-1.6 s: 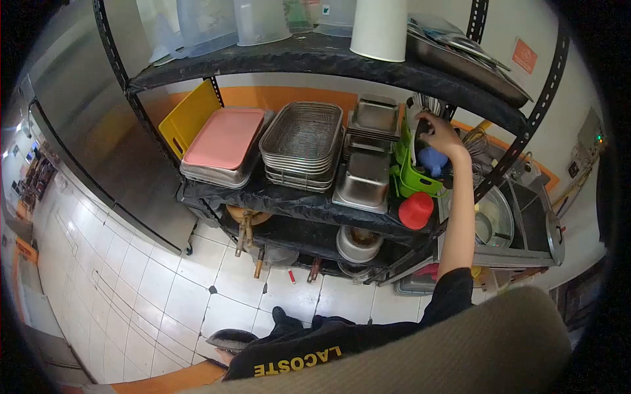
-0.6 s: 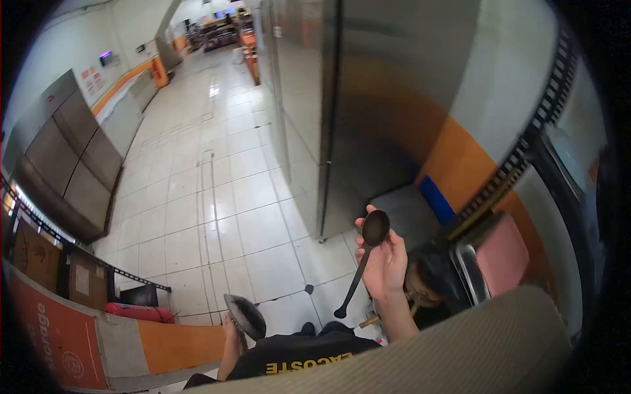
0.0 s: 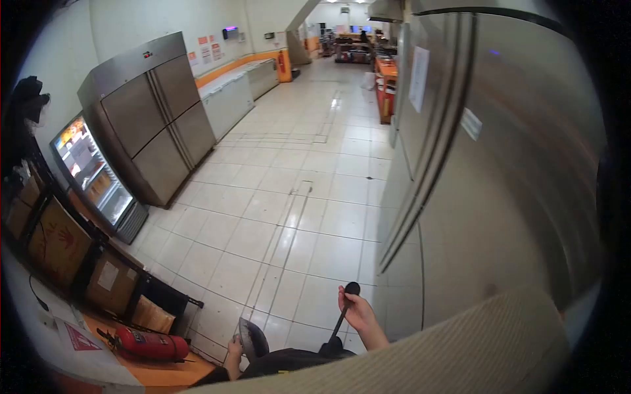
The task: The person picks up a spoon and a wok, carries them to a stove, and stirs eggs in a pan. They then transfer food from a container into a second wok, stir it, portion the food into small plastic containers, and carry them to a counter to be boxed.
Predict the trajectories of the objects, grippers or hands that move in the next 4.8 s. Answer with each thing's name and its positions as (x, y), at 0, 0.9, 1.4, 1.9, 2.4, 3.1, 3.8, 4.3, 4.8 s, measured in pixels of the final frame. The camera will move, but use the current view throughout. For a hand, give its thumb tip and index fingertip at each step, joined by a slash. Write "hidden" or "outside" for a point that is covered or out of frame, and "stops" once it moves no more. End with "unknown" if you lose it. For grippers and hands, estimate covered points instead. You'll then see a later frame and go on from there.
black long-handled spoon: (344, 310) (337, 170) (325, 93) (353, 97) (370, 101) (361, 76) (355, 60) stops
small two-handled steel wok: (253, 340) (262, 176) (281, 115) (309, 91) (326, 77) hidden hidden (339, 61) (343, 55)
left hand: (238, 333)/(237, 336) (250, 190)/(252, 197) (273, 132)/(271, 135) (299, 102)/(297, 104) (318, 85)/(316, 86) (330, 73)/(329, 74) (335, 68)/(335, 69) (335, 69)/(335, 70) (341, 62)/(340, 63)
right hand: (345, 294)/(340, 288) (334, 170)/(333, 169) (324, 93)/(323, 95) (366, 133)/(368, 136) (365, 102)/(366, 104) (372, 95)/(372, 96) (355, 61)/(355, 62) (366, 73)/(367, 75) (354, 61)/(355, 63)

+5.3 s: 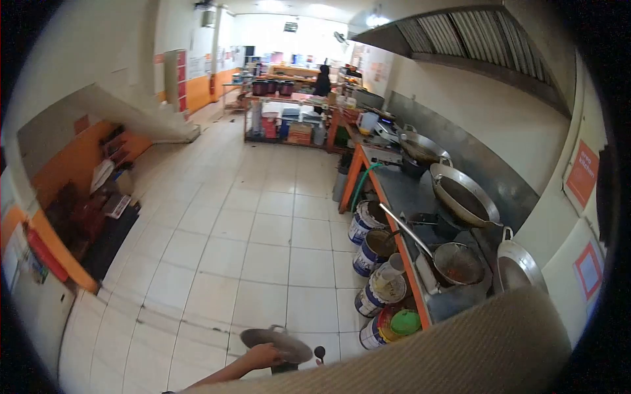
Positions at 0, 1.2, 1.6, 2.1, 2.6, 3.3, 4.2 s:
black long-handled spoon: (320, 357) (330, 178) (359, 161) (387, 144) (407, 132) hidden hidden
small two-handled steel wok: (277, 346) (318, 162) (356, 127) (395, 118) (401, 127) stops
left hand: (281, 363)/(277, 360) (314, 161)/(318, 160) (328, 121)/(328, 117) (335, 119)/(336, 118) (342, 119)/(343, 119) (354, 104)/(353, 105) (353, 105)/(351, 105)
right hand: (305, 352)/(301, 363) (330, 174)/(332, 179) (366, 131)/(369, 134) (396, 124)/(396, 126) (402, 132)/(403, 136) (371, 140)/(372, 142) (380, 135)/(381, 135)

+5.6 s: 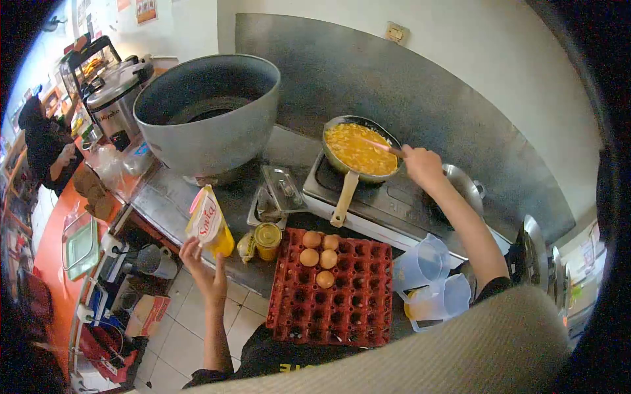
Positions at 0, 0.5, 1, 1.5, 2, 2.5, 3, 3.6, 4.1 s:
pink spatula with wooden handle: (385, 148) (387, 163) (350, 158) (377, 151) (384, 145) (374, 159) (381, 158) (393, 170) (370, 166)
left hand: (219, 254)/(196, 240) (198, 257)/(175, 241) (208, 254)/(183, 233) (210, 251)/(184, 230) (204, 259)/(178, 238) (209, 255)/(183, 234) (204, 262)/(178, 241) (199, 267)/(174, 245) (191, 278)/(169, 263)
right hand: (408, 158)/(409, 154) (400, 170)/(401, 171) (361, 161)/(364, 166) (388, 156)/(390, 161) (397, 150)/(398, 152) (394, 166)/(393, 164) (399, 166)/(400, 163) (404, 176)/(407, 179) (381, 177)/(382, 180)

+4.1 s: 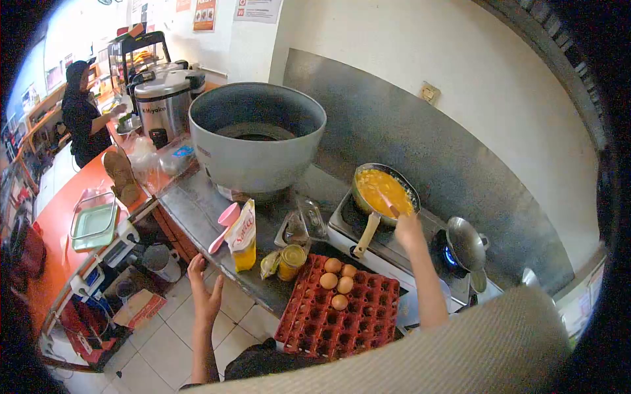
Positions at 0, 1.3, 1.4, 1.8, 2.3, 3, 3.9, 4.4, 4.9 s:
black long-handled spoon: hidden hidden hidden hidden hidden (490, 387) (454, 349) (480, 346) (477, 351)
pink spatula with wooden handle: (392, 209) (376, 225) stops
steel food container with plastic bag: (294, 231) (304, 239) (305, 234) (305, 204) (226, 187) (422, 337) (423, 376) (439, 368) (440, 367)
rectangular container lid: (313, 219) (309, 219) (319, 220) (328, 219) (304, 240) hidden hidden hidden hidden
left hand: (220, 277)/(202, 258) (299, 229)/(296, 224) (301, 223)/(298, 217) (303, 202)/(298, 195) (210, 182)/(212, 169) (418, 372)/(426, 359) (422, 372)/(419, 366) (436, 372)/(435, 363) (447, 390)/(450, 378)
right hand: (401, 219)/(401, 222) (315, 218)/(315, 207) (320, 216)/(323, 208) (322, 206)/(322, 204) (301, 236)/(304, 238) (364, 388)/(357, 379) (441, 345)/(441, 343) (484, 348)/(481, 346) (452, 364)/(453, 362)

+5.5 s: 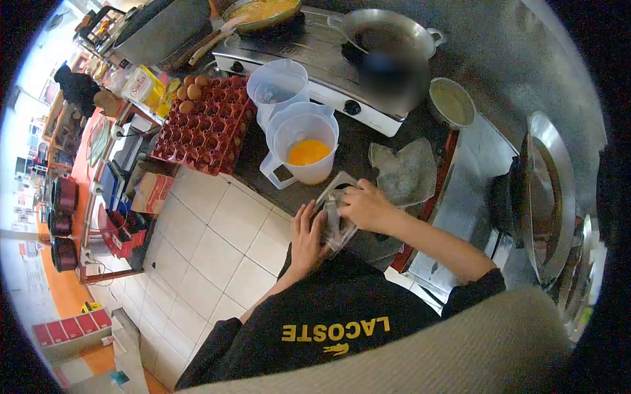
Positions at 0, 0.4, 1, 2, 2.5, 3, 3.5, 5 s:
black long-handled spoon: (347, 197) (350, 203) (360, 204) (417, 43) (402, 35) (410, 34) (439, 169) (427, 183)
steel food container with plastic bag: (335, 213) (336, 214) (332, 214) (378, 57) (377, 84) (398, 138) (388, 178) (385, 189)
left hand: (330, 239)/(322, 210) (328, 220)/(313, 199) (331, 245)/(310, 216) (385, 78)/(365, 71) (381, 103)/(360, 94) (390, 160)/(375, 142) (374, 199)/(365, 178) (365, 206)/(358, 184)
right hand: (344, 218)/(346, 214) (340, 218)/(337, 217) (354, 216)/(349, 212) (427, 51)/(422, 48) (409, 39)/(410, 38) (422, 39)/(422, 36) (458, 177)/(456, 169) (434, 191)/(433, 184)

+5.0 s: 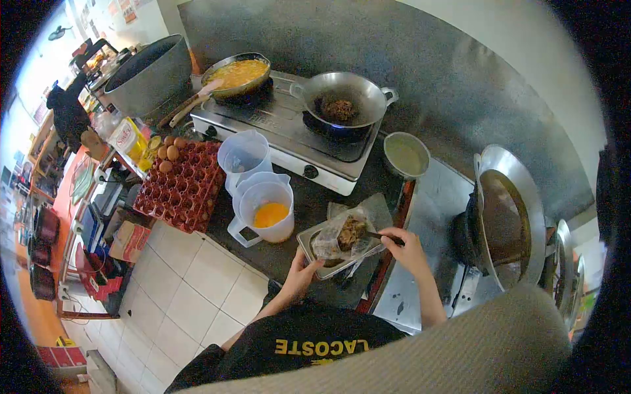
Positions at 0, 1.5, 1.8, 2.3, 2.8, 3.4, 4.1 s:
black long-handled spoon: (373, 234) (350, 106) (359, 99) (355, 104) (345, 112) (334, 106) (353, 107)
right hand: (383, 241)/(382, 234) (359, 103)/(361, 104) (368, 95)/(371, 99) (364, 97)/(362, 97) (354, 112)/(354, 112) (342, 111)/(342, 111) (362, 102)/(364, 100)

